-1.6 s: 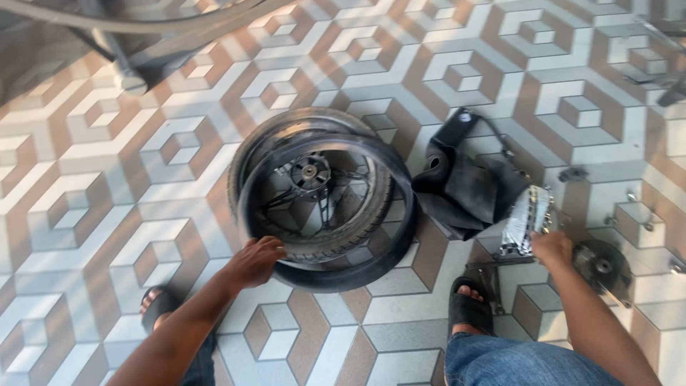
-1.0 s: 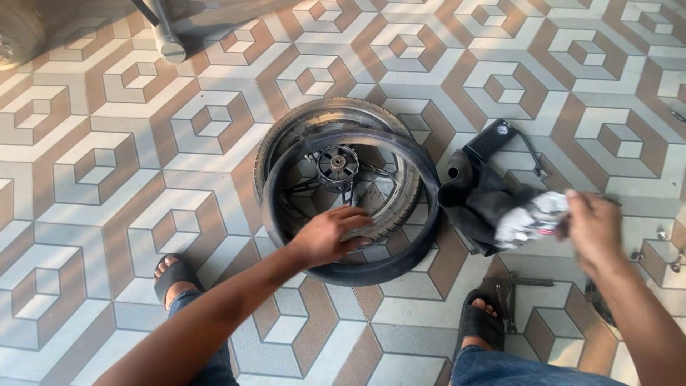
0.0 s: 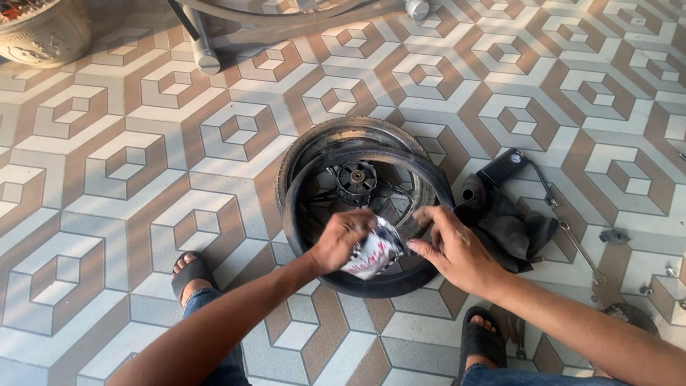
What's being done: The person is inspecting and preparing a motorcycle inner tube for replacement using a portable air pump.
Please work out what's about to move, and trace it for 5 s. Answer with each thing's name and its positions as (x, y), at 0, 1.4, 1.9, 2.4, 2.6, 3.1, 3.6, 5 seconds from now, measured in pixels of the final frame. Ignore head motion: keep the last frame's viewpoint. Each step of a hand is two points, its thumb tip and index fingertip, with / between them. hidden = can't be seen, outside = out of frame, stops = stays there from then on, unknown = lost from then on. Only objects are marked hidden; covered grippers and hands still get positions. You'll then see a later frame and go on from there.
checkered foil tube wrapper: (373, 249) (434, 332) (416, 321) (404, 314) (415, 283) (386, 284) (379, 277) (386, 267)
left hand: (376, 221)/(368, 242) (385, 344)/(400, 341) (312, 296)/(319, 285) (343, 305)/(358, 285) (409, 310)/(408, 254) (377, 254)/(376, 259) (377, 266)/(376, 269) (386, 281)/(367, 248)

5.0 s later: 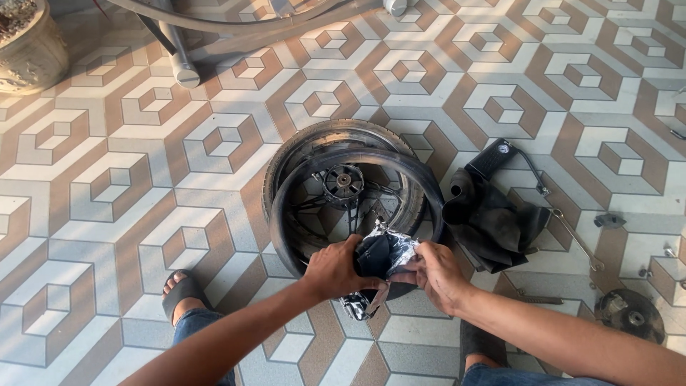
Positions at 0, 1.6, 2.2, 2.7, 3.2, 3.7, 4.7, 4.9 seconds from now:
checkered foil tube wrapper: (384, 268) (348, 263) (352, 289) (356, 274) (358, 264) (388, 267) (387, 265) (386, 259)
new flat black inner tube: (374, 255) (330, 253) (340, 281) (334, 266) (333, 260) (357, 263) (360, 279) (357, 272)
yellow-handled scissors: hidden hidden hidden (499, 269) (429, 289) stops
left hand: (384, 282)/(364, 249) (340, 251)/(333, 242) (353, 281)/(347, 270) (349, 266)/(341, 255) (350, 260)/(340, 240) (377, 278)/(365, 251) (378, 268)/(353, 230) (376, 265)/(346, 228)

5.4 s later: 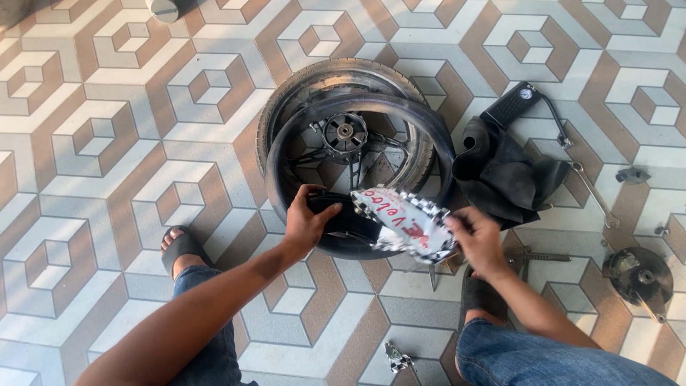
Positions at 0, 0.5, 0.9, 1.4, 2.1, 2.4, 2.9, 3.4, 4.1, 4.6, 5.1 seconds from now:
checkered foil tube wrapper: (405, 223) (462, 204) (523, 120) stops
new flat black inner tube: (345, 218) (340, 239) (339, 252) (357, 258) (386, 242) (401, 200) (402, 171) (351, 184) (323, 227) (319, 258) (332, 255)
left hand: (346, 207)/(328, 192) (340, 221)/(323, 216) (339, 239)/(347, 229) (356, 239)/(357, 231) (377, 229)/(387, 214) (389, 257)/(394, 221) (315, 211)/(353, 215) (314, 217)/(360, 220) (244, 206)/(259, 230) (315, 204)/(341, 210) (356, 247)/(388, 193)
right hand: (444, 223)/(449, 224) (514, 193)/(516, 201) (515, 209)/(484, 213) (401, 280)/(397, 248) (398, 259)/(409, 232) (378, 214)/(398, 174) (523, 92)/(538, 38) (398, 108)/(392, 79) (414, 222)/(412, 219) (407, 222)/(407, 219) (409, 215)/(408, 212)

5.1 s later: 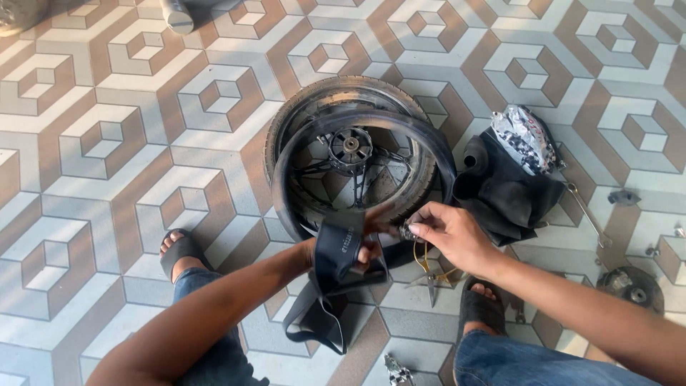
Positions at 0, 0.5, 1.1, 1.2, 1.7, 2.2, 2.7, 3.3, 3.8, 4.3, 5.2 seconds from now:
small foil pouch of valve parts: (411, 229) (400, 240) (401, 233) (400, 233) (398, 228) (394, 231) (390, 235) (393, 237) (391, 236) (388, 232) hidden
left hand: (363, 260)/(392, 205) (376, 241)/(391, 209) (388, 250)/(390, 240) (387, 256)/(389, 245) (373, 213)/(401, 223) (385, 223)/(395, 220) (384, 225)/(390, 219) (389, 237)/(390, 226) (385, 247)/(393, 232) (381, 237)/(388, 221) (361, 212)/(399, 219)
right hand: (414, 228)/(413, 224) (403, 231)/(399, 229) (403, 216)/(396, 217) (407, 214)/(400, 217) (400, 222)/(393, 218) (401, 227)/(397, 224) (396, 232)/(392, 224) (396, 233)/(392, 222) (394, 235)/(390, 227) (399, 230)/(395, 220) (417, 228)/(411, 228)

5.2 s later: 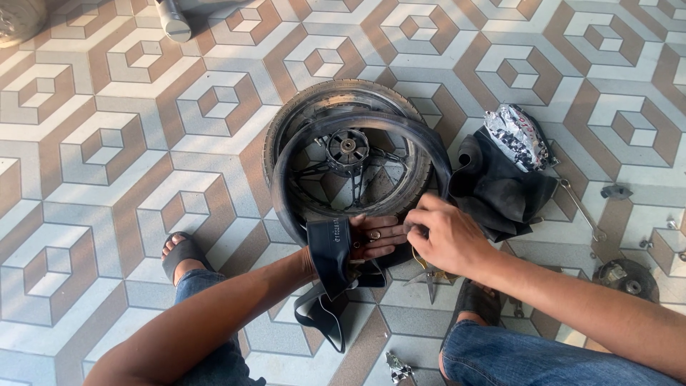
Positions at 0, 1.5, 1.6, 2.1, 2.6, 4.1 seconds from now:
left hand: (359, 212)/(396, 219) (344, 188)/(392, 199) (344, 188)/(392, 200) (351, 194)/(394, 211) (347, 192)/(390, 213) (339, 188)/(395, 203)
right hand: (414, 227)/(407, 227) (373, 240)/(373, 242) (374, 242)/(376, 242) (369, 257)/(373, 244) (384, 218)/(380, 215) (374, 241)/(371, 237)

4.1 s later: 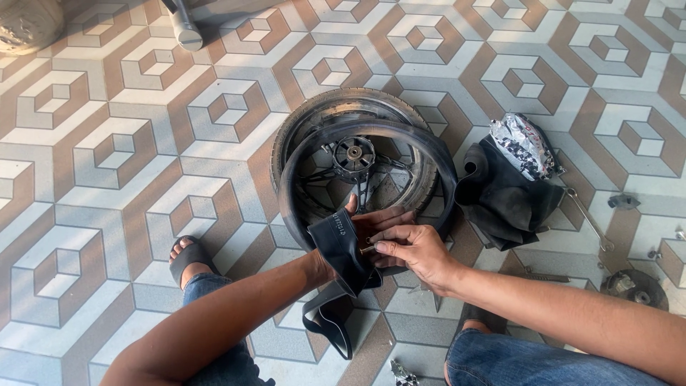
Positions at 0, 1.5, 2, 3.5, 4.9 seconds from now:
right hand: (380, 245)/(377, 241) (377, 258)/(375, 248) (377, 256)/(377, 252) (382, 242)/(377, 265) (378, 245)/(373, 250)

